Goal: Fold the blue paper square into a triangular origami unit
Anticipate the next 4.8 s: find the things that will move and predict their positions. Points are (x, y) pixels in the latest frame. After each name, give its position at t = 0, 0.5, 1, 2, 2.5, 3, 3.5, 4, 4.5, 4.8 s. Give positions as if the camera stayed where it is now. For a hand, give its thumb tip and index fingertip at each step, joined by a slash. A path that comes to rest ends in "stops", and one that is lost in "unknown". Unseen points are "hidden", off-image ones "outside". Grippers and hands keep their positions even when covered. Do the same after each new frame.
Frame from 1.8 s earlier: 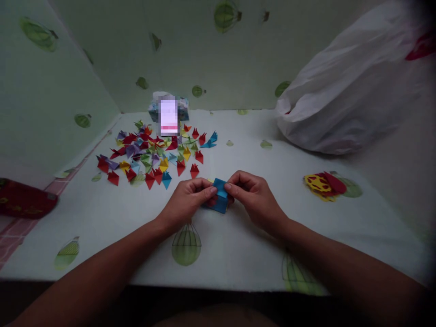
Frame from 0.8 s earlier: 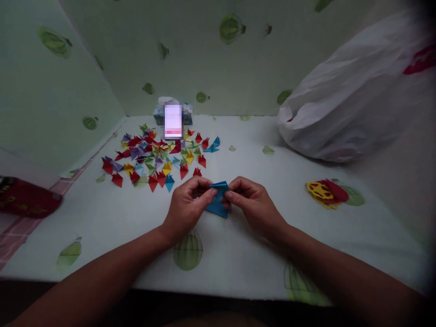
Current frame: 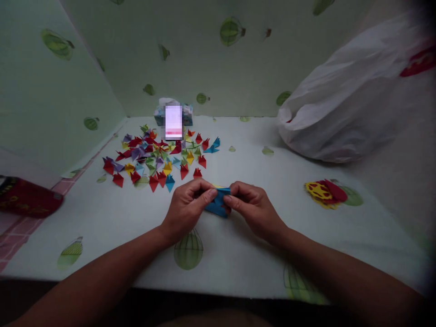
left hand: (218, 190)/(215, 197) (223, 197)/(220, 203) (225, 197)/(223, 204) (217, 184)/(210, 197) (215, 181)/(209, 194) (222, 191)/(214, 191) (218, 194)/(215, 187) (220, 195)/(218, 193) stops
right hand: (222, 196)/(231, 205) (222, 194)/(227, 201) (228, 188)/(234, 198) (220, 190)/(223, 211) (219, 196)/(223, 210) (221, 194)/(225, 195) (226, 193)/(227, 194) (224, 193)/(225, 194) stops

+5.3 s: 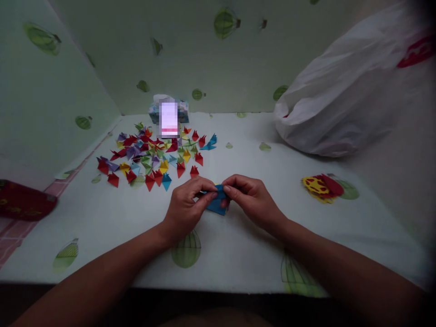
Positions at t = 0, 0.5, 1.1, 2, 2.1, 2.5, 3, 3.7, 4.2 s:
left hand: (217, 192)/(218, 195) (213, 183)/(214, 182) (213, 183)/(213, 180) (216, 186)/(214, 181) (216, 186)/(214, 181) (215, 188)/(209, 185) (220, 192)/(218, 191) (216, 189)/(213, 192) (219, 193)/(215, 195)
right hand: (220, 188)/(220, 193) (225, 183)/(224, 188) (225, 183)/(225, 188) (225, 181)/(226, 186) (225, 182)/(226, 186) (224, 185)/(224, 190) (222, 190)/(221, 197) (221, 189)/(220, 191) (219, 195)/(221, 198)

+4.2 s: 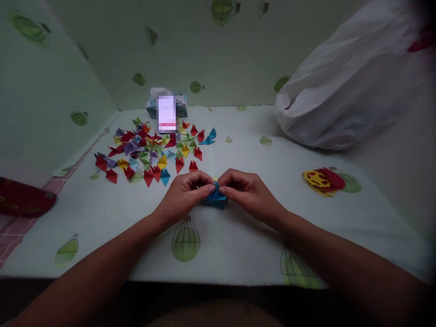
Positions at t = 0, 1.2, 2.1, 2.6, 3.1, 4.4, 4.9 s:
left hand: (217, 187)/(214, 190) (220, 189)/(219, 190) (219, 185)/(218, 190) (218, 185)/(216, 190) (222, 189)/(216, 179) (222, 190)/(216, 194) (223, 189)/(213, 197)
right hand: (218, 189)/(220, 192) (220, 190)/(223, 195) (218, 189)/(223, 192) (217, 186)/(221, 191) (224, 182)/(228, 187) (223, 176)/(223, 192) (221, 182)/(227, 192)

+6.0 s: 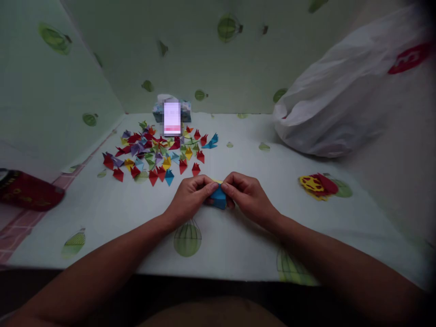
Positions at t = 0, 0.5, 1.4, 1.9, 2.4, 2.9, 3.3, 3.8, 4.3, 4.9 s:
small folded blue paper: (218, 193) (221, 189) (218, 188) (219, 186) (217, 184) (216, 181) (218, 186) (216, 185) stops
left hand: (221, 183)/(216, 193) (225, 190)/(214, 199) (219, 190)/(211, 203) (216, 189)/(213, 199) (217, 186)/(214, 194) (220, 184)/(212, 191) (219, 183)/(214, 186) stops
right hand: (220, 184)/(228, 194) (223, 182)/(228, 191) (223, 185)/(225, 195) (223, 187)/(227, 198) (222, 187)/(229, 198) (220, 187)/(224, 191) (224, 186)/(226, 191) (219, 188)/(226, 188) (221, 185)/(226, 185) (221, 185)/(225, 184)

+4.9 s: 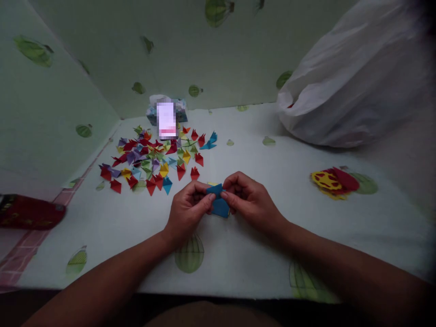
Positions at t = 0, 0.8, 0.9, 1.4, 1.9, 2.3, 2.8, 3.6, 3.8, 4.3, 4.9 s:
left hand: (216, 195)/(210, 196) (216, 192)/(208, 191) (216, 193)/(208, 193) (216, 192)/(207, 193) (216, 192)/(207, 191) (214, 190)/(209, 186) (213, 188)/(209, 188) (215, 190)/(212, 187) (220, 197)/(212, 185) (218, 196)/(211, 187) (218, 194)/(214, 192)

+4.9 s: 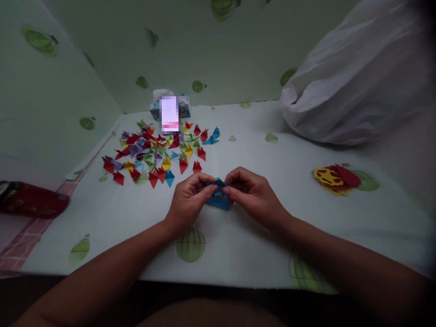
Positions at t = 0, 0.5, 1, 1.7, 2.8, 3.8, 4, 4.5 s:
right hand: (218, 189)/(227, 188) (220, 186)/(226, 188) (219, 188)/(229, 192) (223, 186)/(230, 191) (226, 186)/(232, 194) (223, 188)/(231, 193) (225, 176)/(226, 186) (221, 188)/(226, 190)

